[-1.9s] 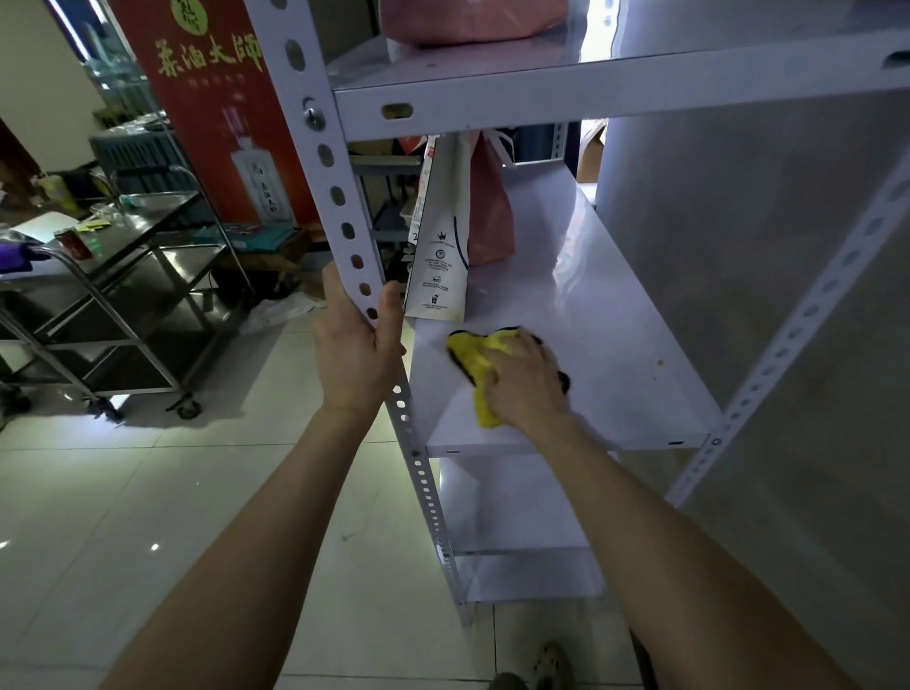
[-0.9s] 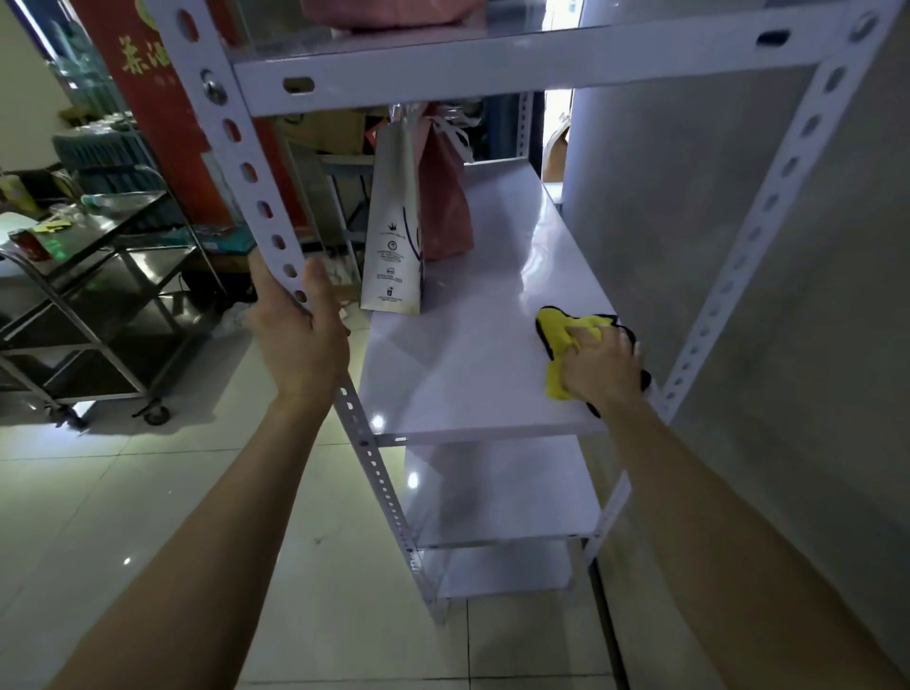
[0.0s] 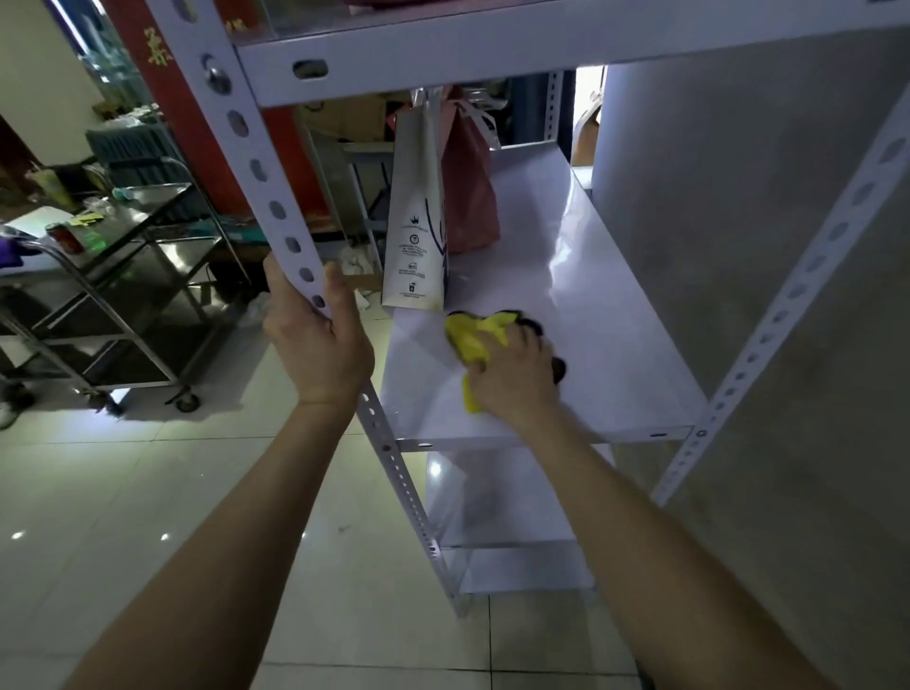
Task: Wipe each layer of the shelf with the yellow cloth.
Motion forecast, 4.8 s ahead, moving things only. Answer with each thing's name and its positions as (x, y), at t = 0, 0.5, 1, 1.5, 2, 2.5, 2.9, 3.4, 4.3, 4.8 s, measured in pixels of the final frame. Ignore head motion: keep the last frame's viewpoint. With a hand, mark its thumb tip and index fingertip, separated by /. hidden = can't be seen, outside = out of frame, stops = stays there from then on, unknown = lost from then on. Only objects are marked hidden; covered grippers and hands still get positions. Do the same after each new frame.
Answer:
yellow cloth with black trim: (488, 350) (520, 382) (580, 383) (461, 366) (625, 357) (560, 373) (541, 349) (553, 357) (351, 33) (472, 26)
left hand: (317, 260)/(313, 268) (324, 255)/(303, 252) (322, 250)/(290, 233) (324, 262)/(297, 254) (321, 258)/(293, 247) (325, 258)/(298, 250) (327, 262)/(302, 255) (230, 164)/(236, 153) outside outside
right hand: (479, 365)/(485, 346) (519, 392)/(517, 366) (583, 399)/(583, 377) (457, 383)/(461, 370) (616, 378)/(621, 366) (552, 389)/(543, 348) (533, 371)/(536, 345) (572, 365)/(552, 316) outside outside

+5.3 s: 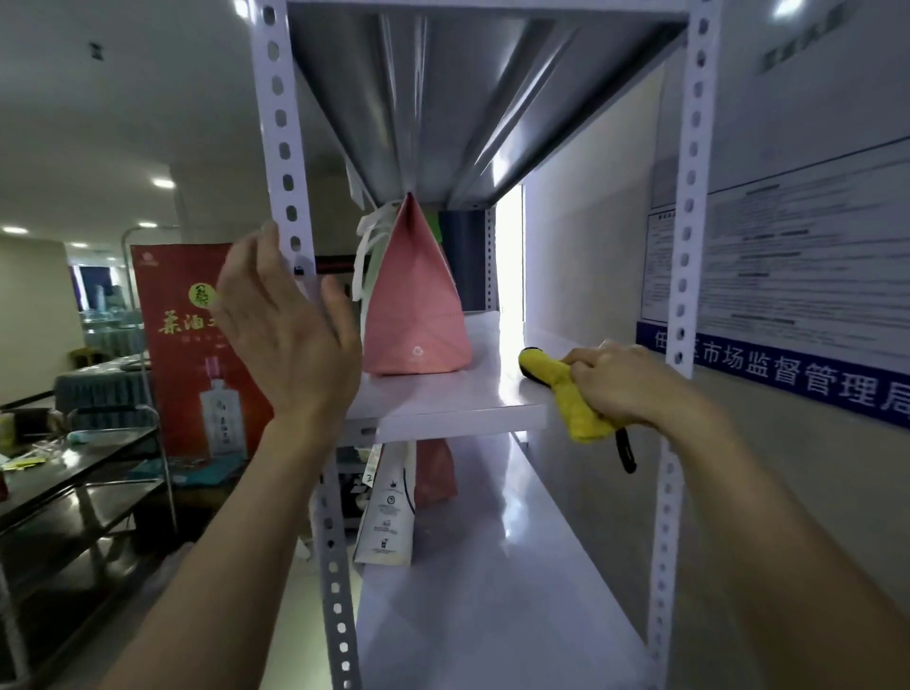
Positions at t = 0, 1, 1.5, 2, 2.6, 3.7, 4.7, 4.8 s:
yellow cloth with black trim: (572, 394) (542, 380) (527, 382) (532, 379) (510, 366) (489, 387) (531, 529) (520, 605)
left hand: (325, 277)/(273, 238) (440, 356)/(428, 350) (445, 354)/(433, 352) (443, 360)/(431, 356) (448, 357)/(432, 345) (364, 336)/(362, 298) (334, 414)/(279, 356) (330, 463)/(278, 405)
right hand: (571, 360)/(558, 372) (552, 367)/(536, 350) (522, 375)/(523, 363) (538, 375)/(542, 376) (534, 363)/(541, 374) (500, 385)/(493, 368) (531, 594)/(521, 554) (519, 665)/(512, 620)

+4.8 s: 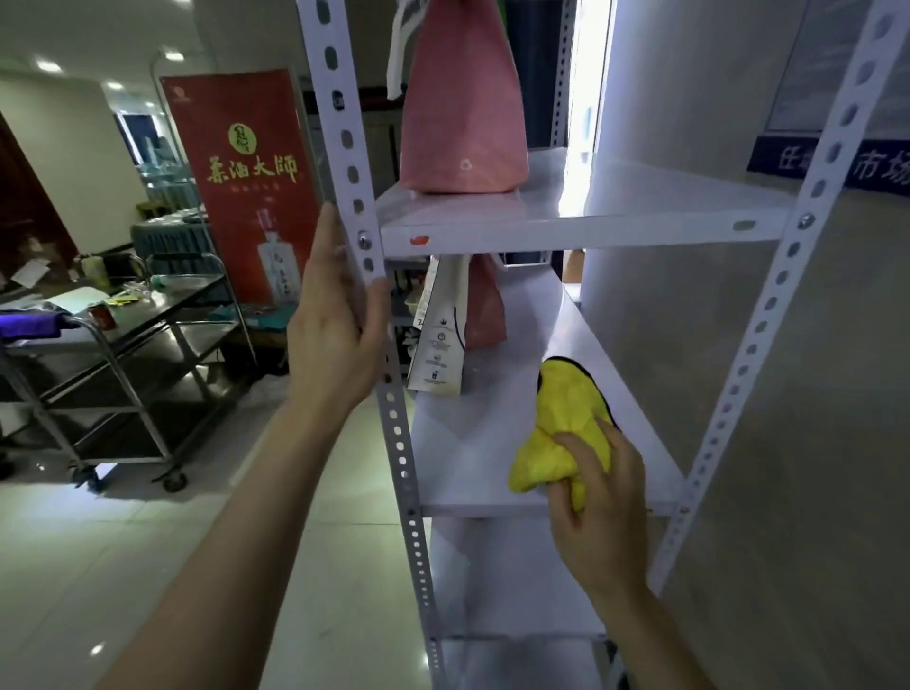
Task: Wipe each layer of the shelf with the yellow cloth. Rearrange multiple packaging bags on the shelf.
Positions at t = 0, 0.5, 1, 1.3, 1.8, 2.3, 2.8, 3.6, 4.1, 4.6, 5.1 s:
yellow cloth with black trim: (564, 430) (521, 577) (501, 661) (489, 685) (496, 529) (520, 458) (510, 476) stops
green pizza bag marked 14: outside outside outside outside outside outside outside outside outside outside (512, 81)
left hand: (380, 273)/(320, 205) (420, 465)/(403, 454) (389, 545)/(381, 515) (383, 588)/(382, 558) (376, 529)/(379, 500) (385, 476)/(392, 448) (340, 441)/(355, 423) (318, 349)/(330, 341) (362, 269)/(373, 261) (403, 191)/(409, 179) (423, 110)/(452, 99)
right hand: (560, 473)/(558, 438) (529, 633)/(519, 594) outside/(497, 676) outside (501, 585)/(498, 545) (507, 488)/(531, 451) (452, 580)/(463, 572) (344, 364)/(361, 355) (381, 282)/(395, 274) (389, 221)/(401, 216) (410, 114)/(409, 81)

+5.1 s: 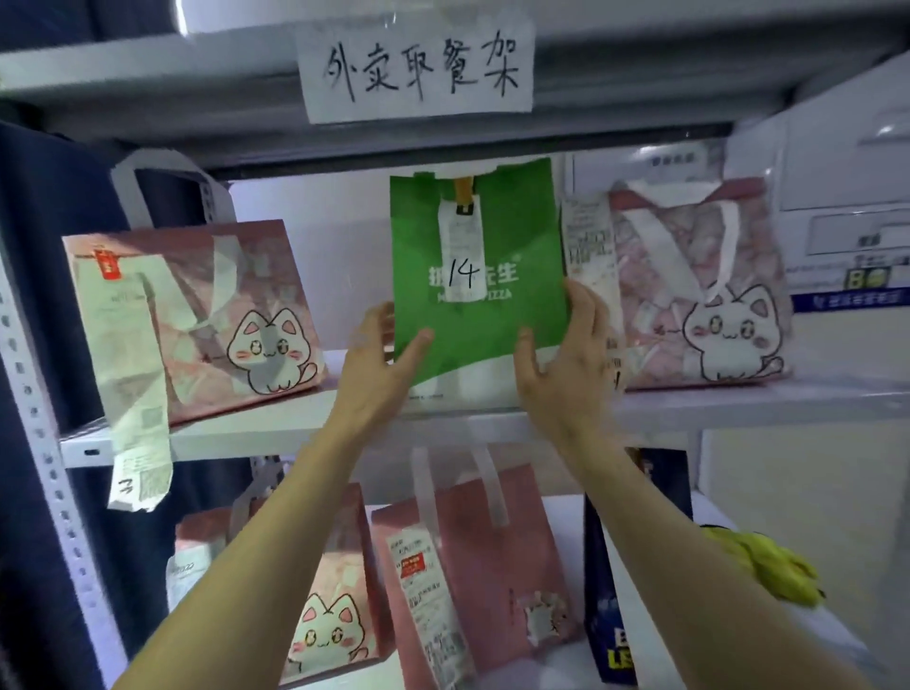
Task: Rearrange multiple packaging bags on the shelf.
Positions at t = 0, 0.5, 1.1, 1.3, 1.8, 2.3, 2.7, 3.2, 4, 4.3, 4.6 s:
green pizza bag marked 14: (478, 285) (466, 290) (447, 289) (447, 291) (414, 312) (809, 634) (871, 583) (737, 578) (721, 568) (758, 576) (758, 576)
left hand: (431, 327)/(403, 307) (392, 339)/(398, 368) (371, 340)/(385, 348) (369, 341)/(379, 342) (321, 437)/(340, 427) outside (759, 655)/(745, 641) (638, 641)/(640, 625) (662, 656)/(652, 624) (661, 672)/(655, 633) (649, 616)/(651, 586)
right hand: (529, 329)/(569, 285) (518, 348)/(550, 299) (514, 347)/(510, 351) (515, 350)/(512, 357) (544, 379)/(538, 414) outside outside (848, 674)/(825, 679) (817, 664)/(807, 631) (881, 678)/(869, 635) (888, 588)/(862, 578)

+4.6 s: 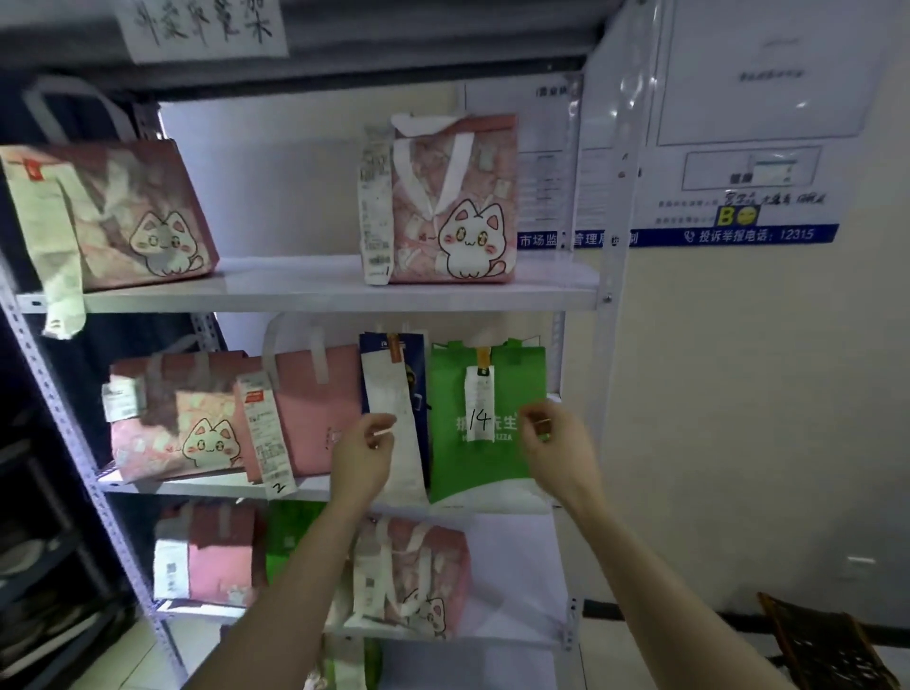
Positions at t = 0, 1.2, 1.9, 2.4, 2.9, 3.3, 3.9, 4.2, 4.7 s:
patterned pink cat bag marked 1: (445, 202) (259, 215) (228, 211) stops
plain pink bag marked 2: (301, 413) (301, 413) (301, 413) (301, 413) (283, 422) (225, 446) (368, 252) (420, 188) (431, 210)
left hand: (388, 434)/(396, 418) (202, 254)/(206, 240) (162, 303)/(160, 279) (245, 416)/(239, 414) (235, 428)/(231, 436) (166, 451)/(165, 457) (243, 300)/(245, 266) (332, 222)/(301, 157) (360, 254)/(360, 213)
right hand: (525, 419)/(518, 415) (269, 276)/(292, 213) (270, 269)/(284, 224) (299, 481)/(304, 465) (303, 532)/(309, 528) (271, 527)/(299, 523) (399, 323)/(402, 313) (432, 233)/(482, 178) (447, 273)/(455, 235)

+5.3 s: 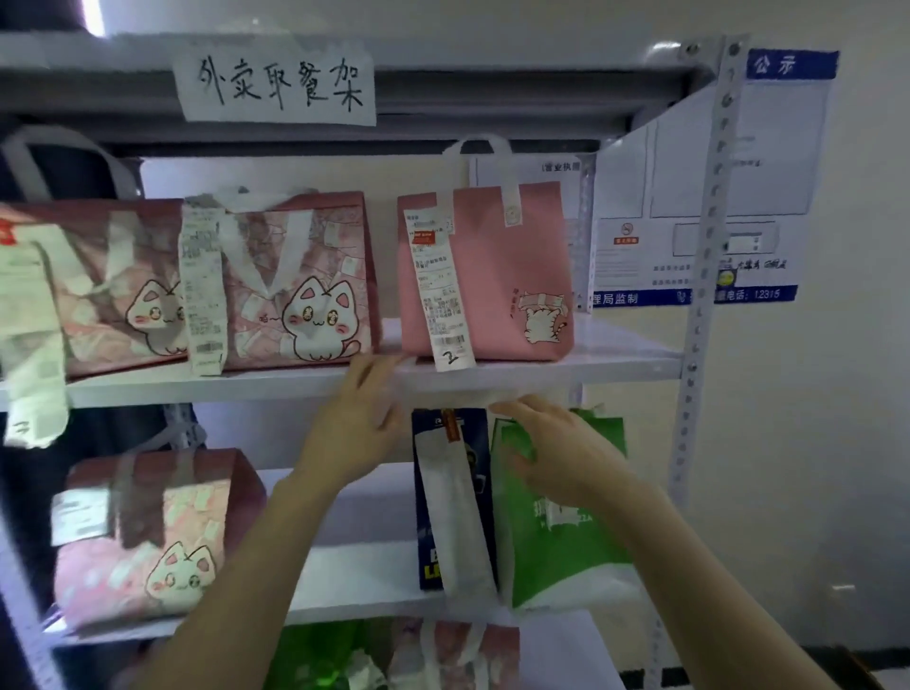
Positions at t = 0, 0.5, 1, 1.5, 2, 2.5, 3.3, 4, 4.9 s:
patterned pink cat bag marked 3: (97, 287) (97, 287) (97, 287) (62, 291) outside (81, 407) (326, 501) (307, 536) (269, 542)
left hand: (399, 402)/(402, 354) (197, 494)/(212, 445) (20, 365)/outside (6, 324)/(15, 334) outside outside (232, 579)/(234, 529) (243, 579)/(241, 569) (211, 351)/(192, 305)
right hand: (501, 443)/(492, 400) (310, 479)/(309, 435) (147, 430)/(163, 397) (133, 434)/(156, 406) (102, 404)/(122, 410) (234, 447)/(265, 446) (445, 527)/(449, 568) (380, 574)/(382, 545) (290, 309)/(385, 293)

